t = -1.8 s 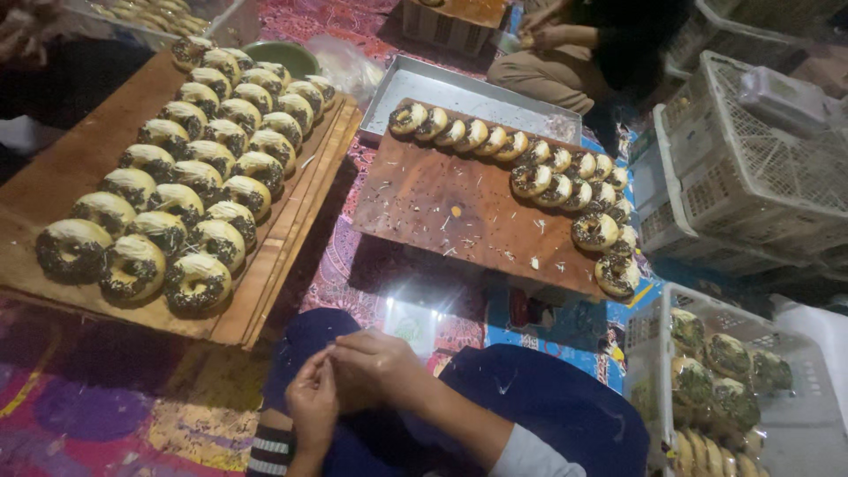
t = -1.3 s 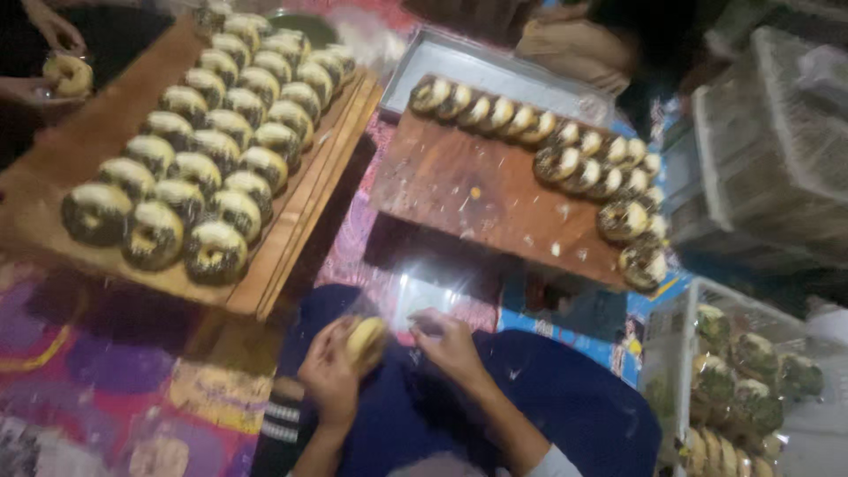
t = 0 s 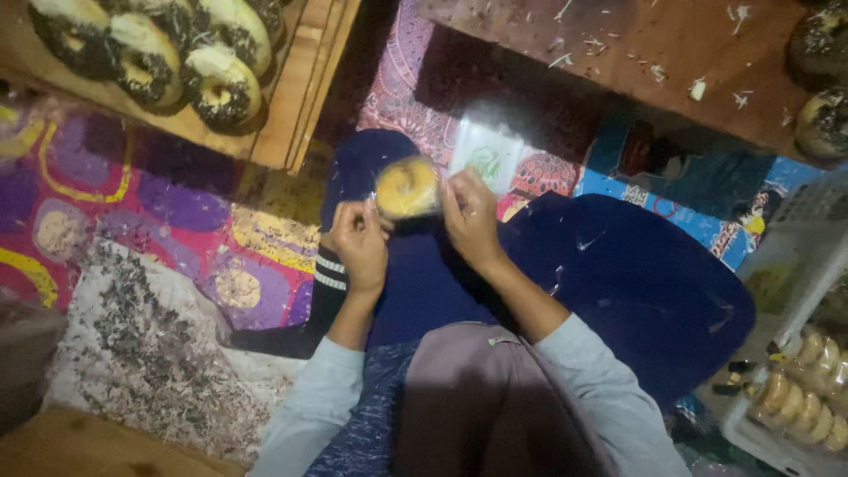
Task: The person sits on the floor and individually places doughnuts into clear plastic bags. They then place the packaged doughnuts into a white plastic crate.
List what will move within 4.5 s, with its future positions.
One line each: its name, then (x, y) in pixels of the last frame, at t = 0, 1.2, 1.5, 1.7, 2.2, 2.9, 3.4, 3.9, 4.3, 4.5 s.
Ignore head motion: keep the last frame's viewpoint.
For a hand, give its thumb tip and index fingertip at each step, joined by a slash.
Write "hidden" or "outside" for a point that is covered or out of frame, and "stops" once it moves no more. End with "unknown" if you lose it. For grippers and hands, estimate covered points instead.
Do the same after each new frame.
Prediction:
doughnut in clear bag: (407, 188) (553, 197) stops
chocolate and cheese doughnut: (822, 48) (822, 48) (822, 48) (822, 48) (822, 48) (813, 46) (641, 116) (556, 87) (418, 199) (406, 246)
clear plastic bag with green logo: hidden (541, 124) (576, 139) (605, 147) (691, 130) (626, 59) (623, 87) (557, 76) (418, 199) (406, 245)
left hand: (371, 198)/(377, 211) (522, 100)/(523, 92) (564, 122)/(564, 113) (589, 121)/(591, 112) (671, 159)/(691, 142) (597, 18)/(636, 14) (574, 54)/(624, 28) (570, 169)/(566, 157) (439, 231)/(443, 216) (379, 215)/(397, 213)
right hand: (448, 184)/(455, 195) (561, 124)/(564, 100) (596, 143)/(593, 125) (625, 139)/(627, 118) (669, 160)/(696, 117) (773, 83)/outside (621, 144)/(695, 97) (556, 136)/(592, 82) (452, 211)/(446, 180) (418, 233)/(433, 224)

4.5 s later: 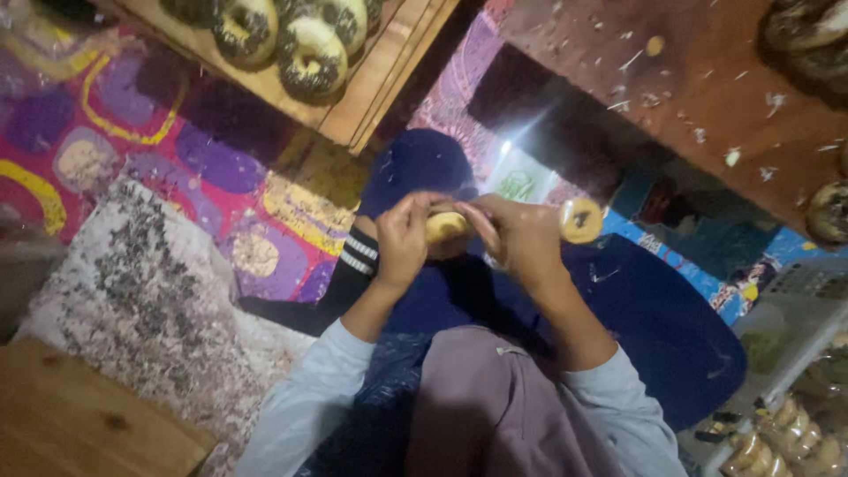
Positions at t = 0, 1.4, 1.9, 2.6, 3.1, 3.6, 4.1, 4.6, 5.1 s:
doughnut in clear bag: (580, 220) (580, 220) (580, 220) (575, 235) (608, 220) (605, 234) (835, 387) hidden hidden
chocolate and cheese doughnut: (447, 232) (455, 238) (460, 216) (578, 218) (628, 198) (619, 250) outside hidden hidden
clear plastic bag with green logo: (447, 232) (452, 232) (458, 217) (576, 219) (621, 199) (613, 250) outside hidden hidden
left hand: (428, 198)/(443, 200) (423, 201)/(434, 199) (433, 210)/(434, 222) (579, 210)/(570, 213) (608, 227)/(617, 188) (608, 234)/(602, 217) (583, 254)/(585, 234) (498, 133)/(494, 142) (520, 175)/(529, 164)
right hand: (461, 222)/(474, 217) (476, 221)/(467, 206) (496, 200)/(500, 217) (599, 208)/(612, 208) (643, 218)/(607, 213) (639, 237)/(630, 223) outside/(829, 375) (738, 346)/(749, 342) (582, 184)/(600, 165)

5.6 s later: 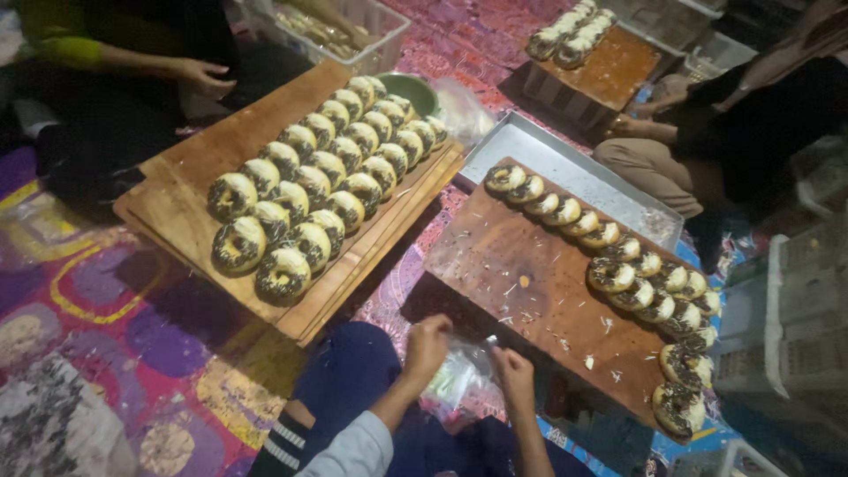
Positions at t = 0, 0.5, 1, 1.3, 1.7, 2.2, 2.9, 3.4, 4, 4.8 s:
chocolate and cheese doughnut: (678, 408) (678, 408) (678, 408) (678, 408) (616, 386) (577, 361) (547, 359) (537, 358) (534, 349) (528, 327)
clear plastic bag with green logo: (466, 368) (516, 348) (574, 371) (559, 346) (567, 333) (544, 330) (514, 329) (531, 340) (511, 325) (526, 319)
left hand: (441, 328)/(448, 319) (517, 359)/(520, 349) (564, 334)/(561, 324) (542, 320)/(552, 324) (545, 313)/(561, 315) (531, 304)/(548, 290) (507, 312)/(514, 310) (497, 307)/(511, 306) (479, 305)/(498, 304) (524, 340)/(519, 329)
right hand: (486, 356)/(492, 353) (525, 355)/(530, 329) (606, 395)/(611, 391) (658, 423)/(698, 383) (605, 410)/(632, 378) (553, 376)/(594, 354) (535, 382)/(556, 347) (534, 380)/(563, 349) (528, 366)/(552, 338) (519, 351)/(546, 323)

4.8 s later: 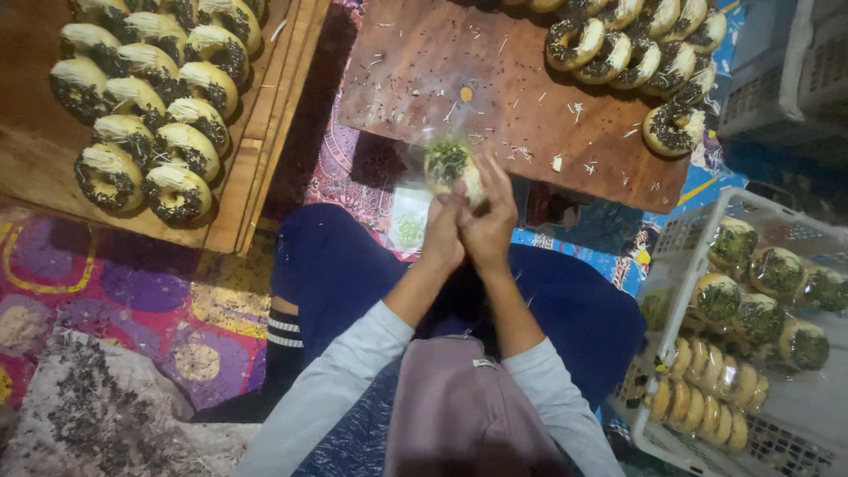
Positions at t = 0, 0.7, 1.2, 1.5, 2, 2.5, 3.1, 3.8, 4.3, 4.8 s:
chocolate and cheese doughnut: (453, 168) (393, 240) (346, 307) (336, 298) (344, 286) (352, 295) (367, 269) (492, 245) stops
clear plastic bag with green logo: (448, 160) (392, 240) (344, 305) (337, 291) (345, 280) (352, 295) (367, 269) (492, 245) stops
clear plastic bag with green logo: hidden hidden hidden hidden hidden hidden hidden (421, 207) (431, 212) (454, 217)
left hand: (456, 182)/(453, 167) (390, 256)/(391, 240) (335, 277)/(338, 268) (318, 281)/(321, 269) (327, 278)/(331, 267) (308, 272)/(334, 266) (347, 283)/(348, 289) (425, 192)/(424, 190) (420, 191)/(421, 176) (446, 208)/(449, 201)
right hand: (451, 199)/(474, 156) (408, 248)/(411, 225) (341, 290)/(325, 269) (389, 239)/(388, 222) (398, 233)/(390, 209) (371, 272)/(360, 267) (399, 272)/(404, 270) (449, 199)/(457, 186) (447, 190)/(446, 185) (469, 206)/(466, 193)

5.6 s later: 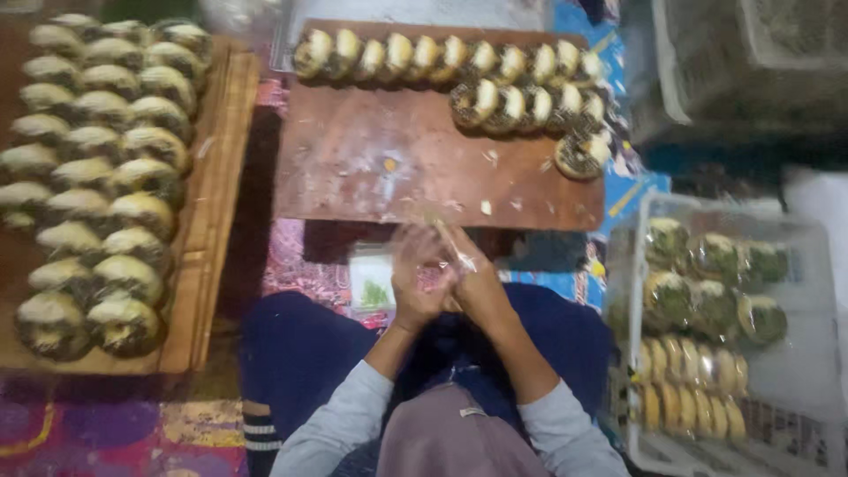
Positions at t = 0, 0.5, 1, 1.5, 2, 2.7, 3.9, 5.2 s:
chocolate and cheese doughnut: (580, 155) (580, 155) (529, 203) (454, 233) (422, 250) (459, 201) (466, 199) (311, 344)
clear plastic bag with green logo: (435, 245) (432, 194) (427, 187) (406, 202) (385, 219) (379, 240) (373, 230) (322, 340)
left hand: (436, 264)/(421, 241) (411, 180)/(423, 178) (389, 179)/(420, 171) (401, 198)/(402, 185) (387, 215)/(385, 211) (365, 233)/(373, 222) (341, 220)/(366, 212) (306, 355)/(308, 344)
right hand: (449, 268)/(444, 230) (566, 200)/(602, 138) (529, 242)/(543, 187) (441, 260)/(470, 216) (425, 278)/(445, 232) (455, 223)/(476, 187) (466, 226)/(486, 180) (335, 347)/(336, 323)

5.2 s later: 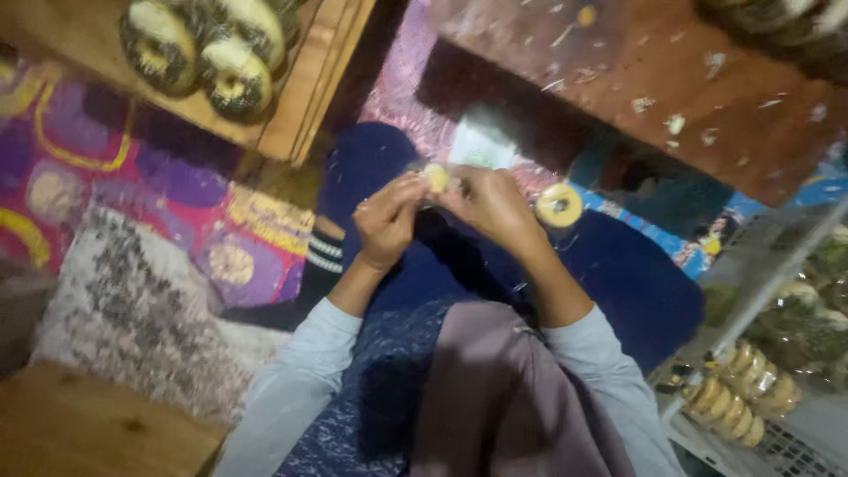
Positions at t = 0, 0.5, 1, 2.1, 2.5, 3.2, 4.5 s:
chocolate and cheese doughnut: (559, 205) (559, 205) (559, 205) (559, 205) (559, 205) (572, 232) (712, 336)
chocolate and cheese doughnut: (436, 183) (398, 234) (409, 224) (438, 206) (553, 217) (582, 215) (724, 324)
clear plastic bag with green logo: (559, 205) (559, 205) (559, 205) (559, 205) (559, 205) (572, 232) (712, 336)
clear plastic bag with green logo: (436, 183) (398, 234) (409, 224) (438, 206) (553, 217) (582, 215) (724, 324)
left hand: (419, 192)/(425, 181) (379, 200)/(384, 191) (378, 209)/(373, 192) (423, 221)/(414, 216) (546, 219)/(547, 198) (567, 186)/(584, 188) (621, 258)/(613, 255)
right hand: (444, 195)/(450, 170) (389, 212)/(376, 189) (434, 233)/(427, 203) (464, 191)/(468, 184) (619, 212)/(618, 217) (592, 244)/(614, 213) (737, 335)/(749, 339)

